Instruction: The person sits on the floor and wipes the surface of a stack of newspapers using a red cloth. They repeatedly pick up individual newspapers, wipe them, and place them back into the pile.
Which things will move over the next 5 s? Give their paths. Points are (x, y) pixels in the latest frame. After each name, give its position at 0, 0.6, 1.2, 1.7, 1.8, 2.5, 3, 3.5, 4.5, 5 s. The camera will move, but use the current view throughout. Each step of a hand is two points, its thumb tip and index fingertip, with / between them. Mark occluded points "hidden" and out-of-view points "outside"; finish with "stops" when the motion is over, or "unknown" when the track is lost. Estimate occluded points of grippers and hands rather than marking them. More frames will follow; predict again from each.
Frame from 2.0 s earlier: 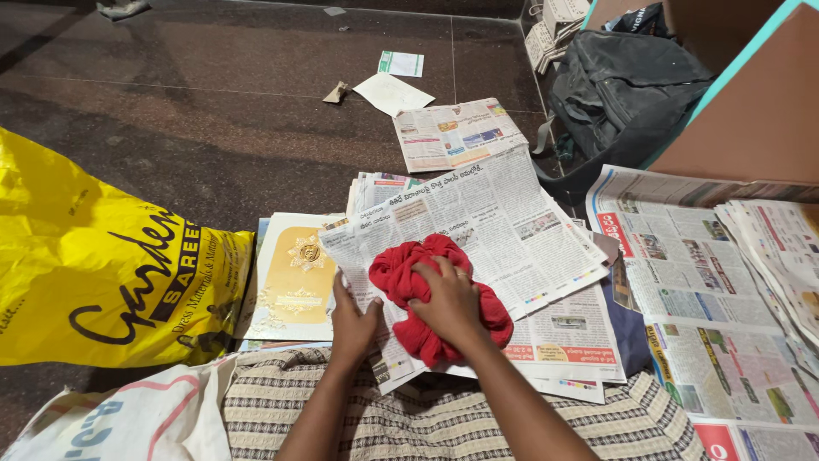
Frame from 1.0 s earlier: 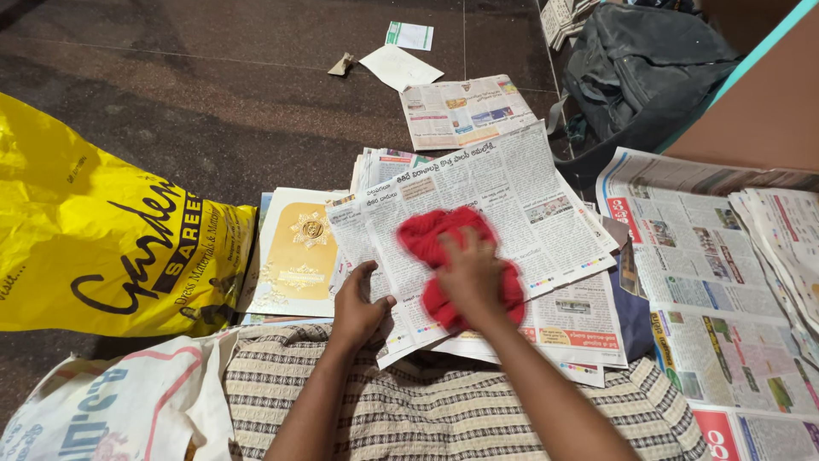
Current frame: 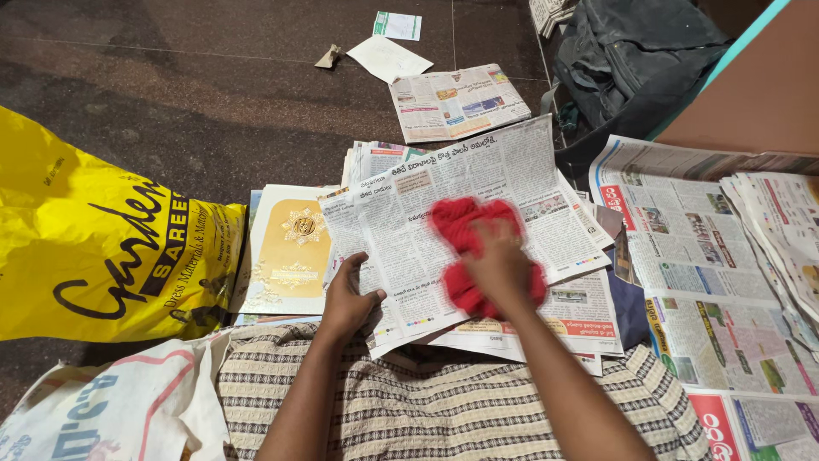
red cloth: (481, 250) (548, 229) (423, 220) (544, 208) (563, 218) (628, 293) (650, 285) (493, 261) (447, 281) (550, 257)
folded newspaper with blue panels: (463, 230) (457, 248) (478, 257) (467, 267) (466, 263) (311, 100) (482, 268) (453, 248) (451, 240) (441, 243)
left hand: (383, 294)/(364, 255) (377, 299)/(369, 259) (386, 302)/(367, 265) (385, 303)/(366, 265) (384, 303)/(365, 266) (273, 265)/(279, 257) (410, 313)/(413, 293) (353, 269)/(332, 251) (372, 300)/(320, 250) (379, 294)/(318, 249)
right hand: (464, 261)/(475, 227) (527, 226)/(560, 200) (405, 235)/(410, 197) (524, 210)/(550, 180) (544, 217)/(572, 189) (602, 280)/(637, 267) (619, 273)/(662, 265) (482, 258)/(497, 211) (439, 282)/(441, 241) (514, 247)/(536, 207)

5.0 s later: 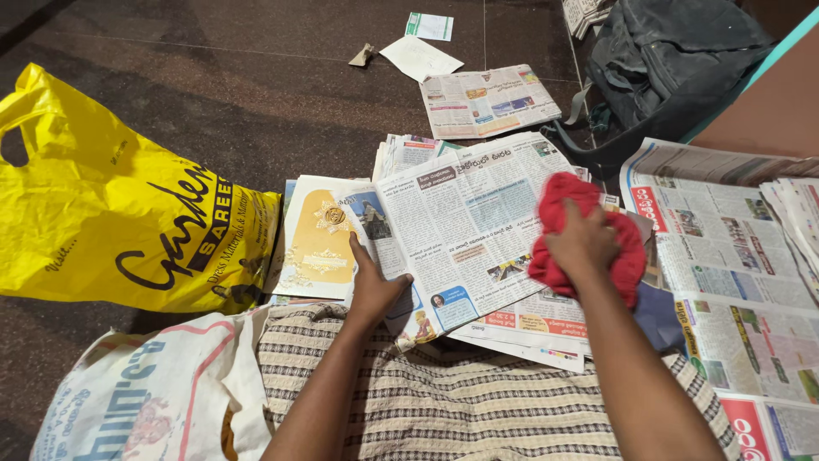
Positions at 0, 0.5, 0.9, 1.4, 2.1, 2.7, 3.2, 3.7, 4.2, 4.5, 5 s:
red cloth: (584, 239) (425, 222) (532, 186) (615, 239) (700, 230) (562, 262) (629, 255) stops
folded newspaper with blue panels: (468, 230) (487, 220) (471, 227) (472, 227) (445, 201) (415, 188) (422, 188) (471, 203) (483, 240) (498, 225) (609, 221)
left hand: (406, 278)/(348, 233) (404, 284)/(344, 242) (403, 281)/(345, 239) (402, 275)/(363, 235) (378, 256)/(365, 237) (366, 251)/(351, 237) (397, 256)/(388, 243) (359, 238)/(370, 235) (418, 283)/(392, 236) (436, 265)/(423, 229) (550, 277)/(541, 232)
right hand: (541, 238)/(565, 199) (404, 242)/(400, 202) (507, 198)/(524, 162) (597, 247)/(626, 219) (667, 253)/(712, 238) (515, 269)/(536, 238) (456, 268)/(447, 283) (558, 271)/(550, 260) (598, 278)/(584, 265) (659, 285)/(593, 260) (646, 296)/(627, 272)

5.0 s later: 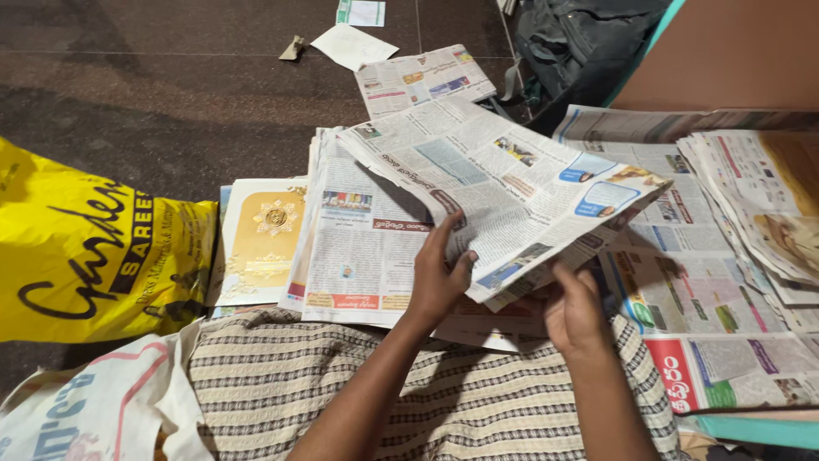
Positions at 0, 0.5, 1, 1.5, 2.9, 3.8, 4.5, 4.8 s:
red cloth: (519, 225) (519, 225) (519, 225) (519, 225) (519, 225) (504, 233) (497, 234) (497, 224)
folded newspaper with blue panels: (502, 195) (594, 181) (769, 177) (795, 213) (802, 223) (770, 207) stops
folded newspaper with maroon headline and orange ads: (390, 256) (390, 256) (390, 256) (390, 256) (390, 256) (390, 256) (390, 256) (415, 237)
left hand: (474, 256)/(462, 213) (569, 273)/(587, 222) (541, 292)/(534, 243) (543, 298)/(536, 249) (540, 301)/(534, 249) (521, 286)/(521, 252) (360, 194)/(363, 165) (372, 181)/(363, 167)
right hand: (562, 262)/(549, 242) (619, 272)/(635, 253) (778, 304)/outside outside (701, 241)/(700, 238) (557, 197)/(573, 177) (448, 252)/(476, 213) (443, 249)/(473, 206)

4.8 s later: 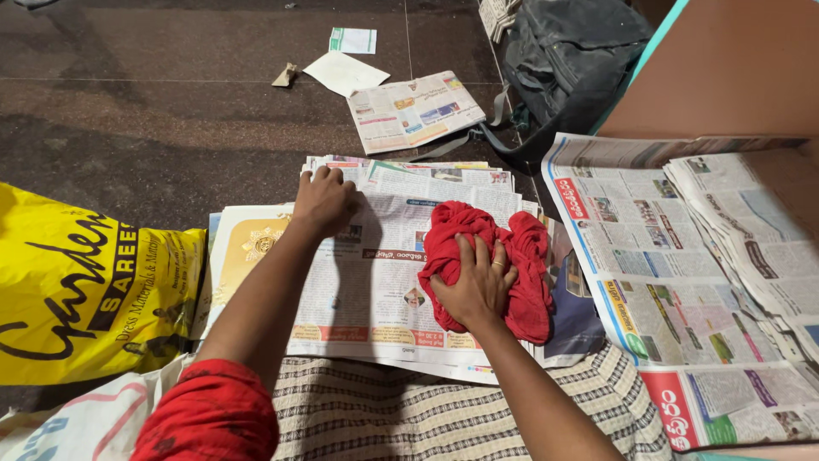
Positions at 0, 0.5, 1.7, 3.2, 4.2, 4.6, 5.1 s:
red cloth: (486, 266) (490, 275) (461, 252) (473, 271) (440, 285) (368, 268) (477, 202)
folded newspaper with maroon headline and orange ads: (403, 269) (410, 277) (421, 290) (408, 281) (434, 290) (434, 284) (424, 291)
left hand: (358, 210)/(349, 196) (328, 237)/(318, 217) (327, 287)/(286, 248) (288, 271)/(279, 262) (342, 293)/(317, 254) (334, 295)/(312, 255) (334, 294)/(310, 256)
right hand: (432, 280)/(461, 235) (456, 280)/(482, 242) (437, 257)/(465, 214) (450, 280)/(458, 232) (408, 287)/(430, 242) (349, 273)/(340, 239) (458, 200)/(466, 177)

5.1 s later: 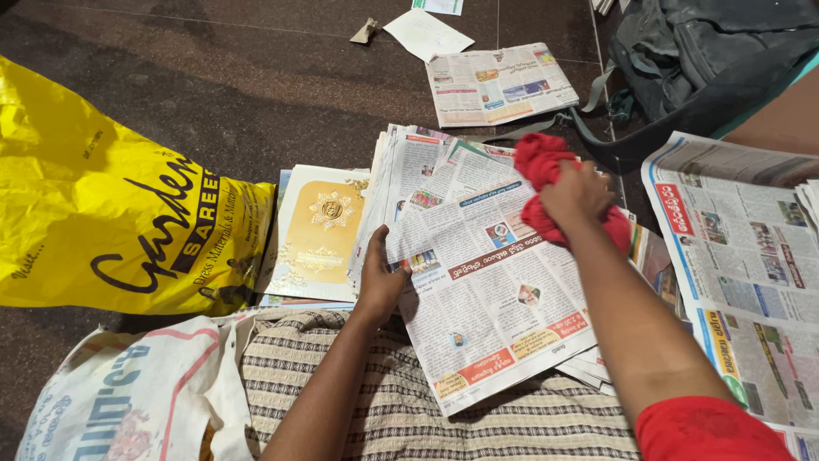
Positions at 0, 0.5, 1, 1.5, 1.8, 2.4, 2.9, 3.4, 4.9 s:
red cloth: (567, 195) (486, 241) (557, 230) (470, 254) (431, 299) (583, 270) (516, 270) (495, 274) (569, 202)
folded newspaper with maroon headline and orange ads: (505, 282) (514, 277) (509, 282) (518, 277) (512, 279) (515, 278) (498, 249) (500, 244) (482, 248)
left hand: (406, 269)/(386, 227) (405, 267)/(384, 225) (397, 275)/(384, 226) (392, 250)/(392, 222) (363, 235)/(397, 230) (420, 287)/(399, 228) (412, 263)/(402, 228) (406, 269)/(390, 221) (404, 270)/(385, 225)
right hand: (549, 190)/(561, 165) (457, 244)/(463, 209) (526, 227)/(546, 197) (439, 255)/(452, 217) (399, 313)/(404, 271) (553, 267)/(577, 233) (495, 265)/(510, 228) (470, 278)/(490, 235) (545, 196)/(573, 167)

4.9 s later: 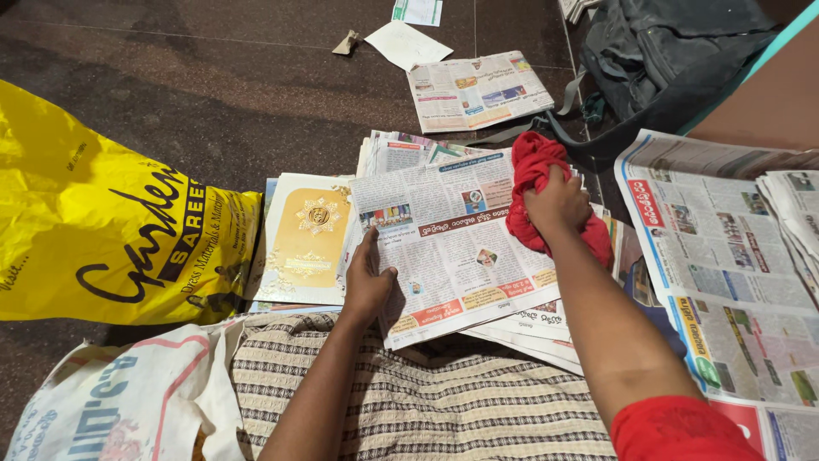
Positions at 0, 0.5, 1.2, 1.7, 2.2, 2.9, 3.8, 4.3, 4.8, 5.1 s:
red cloth: (549, 200) (534, 258) (614, 281) (625, 243) (636, 255) (454, 251) (583, 248) (440, 287) (579, 265) (477, 263)
folded newspaper with maroon headline and orange ads: (467, 246) (466, 245) (379, 121) (518, 260) (507, 304) (481, 243) (483, 251) (494, 246) (476, 251) (494, 250)
left hand: (393, 270)/(373, 227) (388, 271)/(366, 227) (340, 233)/(328, 183) (392, 246)/(379, 227) (398, 286)/(377, 245) (396, 276)/(390, 241) (398, 275)/(393, 249) (396, 274)/(390, 245) (392, 277)/(381, 245) (392, 277)/(381, 241)
right hand: (527, 194)/(552, 166) (505, 256)/(525, 219) (610, 274)/(644, 260) (604, 276)/(642, 263) (621, 270)/(663, 260) (472, 249)/(491, 202) (566, 246)/(590, 210) (405, 315)/(406, 265) (553, 271)/(581, 226) (447, 275)/(448, 228)

